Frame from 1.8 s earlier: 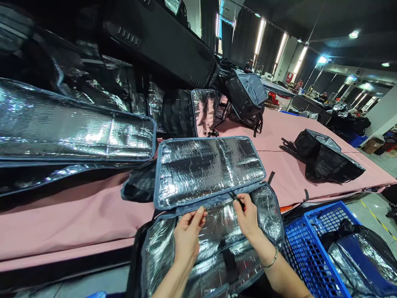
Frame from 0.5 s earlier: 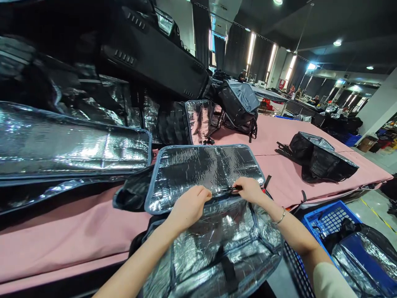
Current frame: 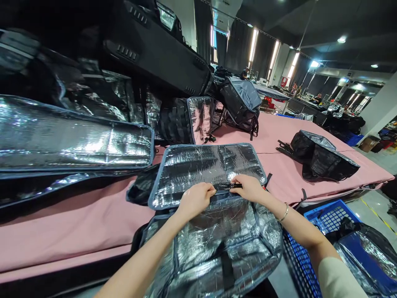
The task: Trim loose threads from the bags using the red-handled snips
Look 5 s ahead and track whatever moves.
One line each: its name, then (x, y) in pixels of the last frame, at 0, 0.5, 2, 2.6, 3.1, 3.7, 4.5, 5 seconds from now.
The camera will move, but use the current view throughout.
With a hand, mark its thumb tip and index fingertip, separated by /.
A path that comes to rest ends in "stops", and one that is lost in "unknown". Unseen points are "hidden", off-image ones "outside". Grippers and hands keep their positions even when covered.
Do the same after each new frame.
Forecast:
red-handled thread snips: (238, 185) (236, 192) (246, 187) (247, 186) (234, 188) (246, 186) (233, 186) (234, 185)
right hand: (231, 190)/(232, 185) (228, 194)/(229, 191) (236, 188)/(235, 191) (236, 187)/(237, 191) (233, 192)/(231, 188) (235, 188)/(235, 193) (231, 192)/(229, 188) (230, 189)/(229, 188)

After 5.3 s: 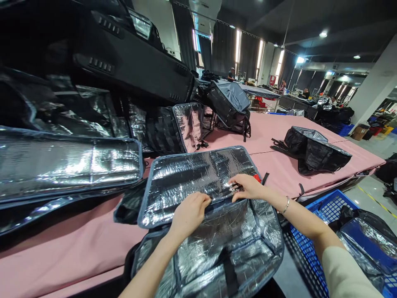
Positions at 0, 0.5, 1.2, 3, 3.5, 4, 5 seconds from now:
red-handled thread snips: (241, 185) (233, 189) (239, 188) (234, 198) (229, 206) (229, 206) (234, 205)
black bag with foil and gray lining: (208, 227) (208, 227) (207, 223) (204, 224) (203, 218) stops
left hand: (208, 199)/(208, 205) (213, 205)/(212, 201) (219, 200)/(220, 202) (207, 198)/(212, 205) (212, 199)/(212, 205) stops
right hand: (232, 197)/(230, 186) (228, 191)/(231, 193) (234, 188)/(233, 187) (222, 193)/(228, 199) (224, 206)/(226, 205) (223, 206)/(225, 204) (229, 204)/(231, 203)

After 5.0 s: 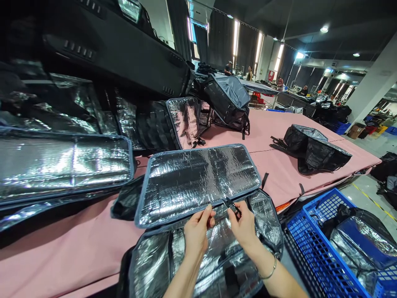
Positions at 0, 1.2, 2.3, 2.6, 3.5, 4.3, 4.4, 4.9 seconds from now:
red-handled thread snips: (236, 212) (230, 214) (242, 203) (241, 195) (244, 189) (236, 193) (235, 194) (239, 190)
left hand: (213, 207)/(212, 212) (213, 208)/(213, 213) (214, 206)/(213, 213) (214, 204)/(213, 211) (220, 202)/(218, 209) stops
right hand: (232, 211)/(233, 209) (225, 215)/(225, 213) (235, 201)/(236, 201) (237, 195)/(238, 191) (238, 192)/(235, 189) (234, 195)/(232, 193) (234, 194)/(232, 193) (235, 192)/(234, 190)

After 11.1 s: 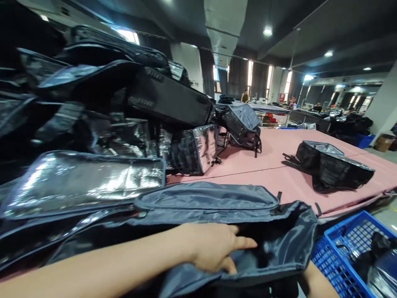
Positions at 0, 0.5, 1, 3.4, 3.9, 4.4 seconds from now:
red-handled thread snips: hidden (289, 224) (301, 198) hidden hidden (290, 156)
black bag with foil and gray lining: (208, 244) (213, 203) (222, 204) hidden hidden (226, 208)
left hand: (234, 270)/(257, 250) (227, 180)/(231, 184) (236, 187)/(238, 190) unknown

